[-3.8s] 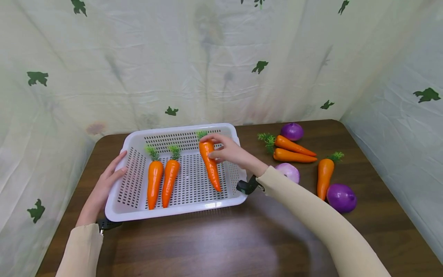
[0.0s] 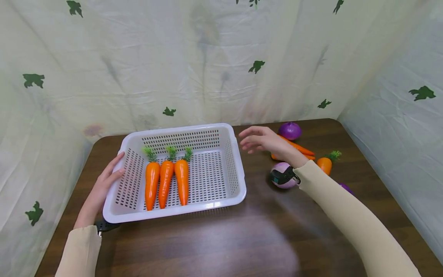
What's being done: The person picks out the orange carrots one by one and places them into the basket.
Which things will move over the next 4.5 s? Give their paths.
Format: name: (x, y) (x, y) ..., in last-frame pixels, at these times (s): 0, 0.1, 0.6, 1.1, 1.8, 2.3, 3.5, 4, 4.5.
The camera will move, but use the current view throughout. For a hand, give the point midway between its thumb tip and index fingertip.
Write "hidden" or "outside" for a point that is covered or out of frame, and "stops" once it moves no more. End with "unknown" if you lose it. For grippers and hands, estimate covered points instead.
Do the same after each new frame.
right hand: (236, 138) (242, 138) (270, 139) (288, 142) (306, 147) (321, 153) (312, 160) (313, 157) (313, 152)

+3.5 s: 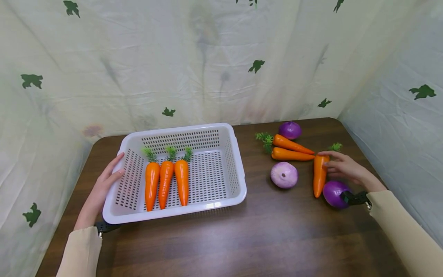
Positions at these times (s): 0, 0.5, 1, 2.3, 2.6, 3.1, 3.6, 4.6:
orange carrot: (320, 174) (322, 172) (323, 166) (292, 160) (283, 160) (268, 158) (253, 158) (226, 161)
right hand: (313, 159) (313, 156) (313, 152) (281, 143) (272, 142) (257, 142) (242, 143) (213, 145)

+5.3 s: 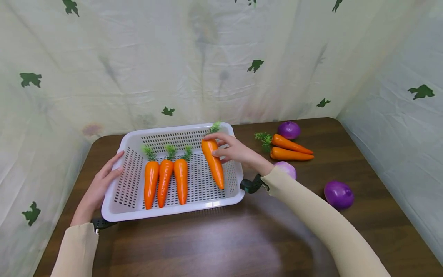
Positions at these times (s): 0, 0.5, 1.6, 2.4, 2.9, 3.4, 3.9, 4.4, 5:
orange carrot: (214, 162) (204, 165) (193, 176) (193, 179) (197, 178) stops
right hand: (202, 146) (192, 150) (181, 162) (182, 167) (186, 160) (197, 151) (210, 141) (236, 134) (263, 135)

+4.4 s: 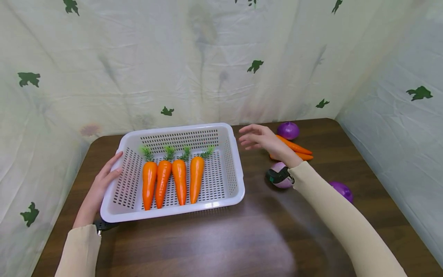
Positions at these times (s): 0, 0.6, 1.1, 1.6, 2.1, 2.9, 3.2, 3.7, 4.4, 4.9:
orange carrot: (299, 156) (299, 156) (299, 156) (299, 156) (288, 157) (288, 154) (287, 150) (279, 150) (262, 152) (247, 155)
right hand: (235, 134) (262, 136) (275, 139) (278, 147) (276, 153) (275, 148) (274, 143) (266, 139) (251, 140) (238, 141)

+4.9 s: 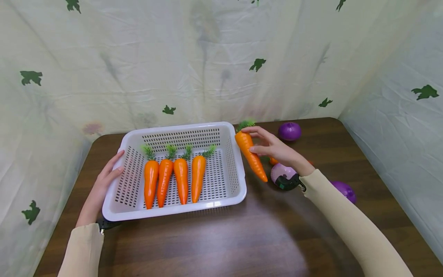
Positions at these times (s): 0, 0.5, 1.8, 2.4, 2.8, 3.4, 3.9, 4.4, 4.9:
orange carrot: (251, 155) (240, 157) (211, 164) (207, 171) (207, 172) (204, 176) stops
right hand: (239, 140) (229, 141) (201, 147) (196, 153) (195, 156) (194, 160) (195, 163) (199, 156) (220, 142)

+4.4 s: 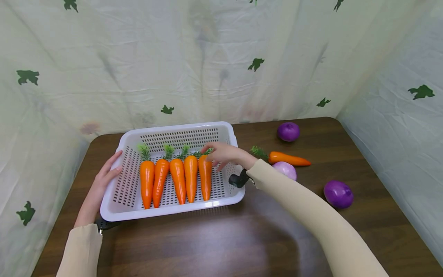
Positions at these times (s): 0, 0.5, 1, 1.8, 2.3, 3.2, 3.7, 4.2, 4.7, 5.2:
orange carrot: (287, 159) (287, 159) (287, 159) (287, 159) (287, 159) (281, 163) (280, 159) (284, 157) (283, 152) (274, 150)
right hand: (198, 156) (218, 142) (239, 138) (271, 139) (276, 146) (271, 156) (270, 155) (273, 151) (274, 144) (265, 141)

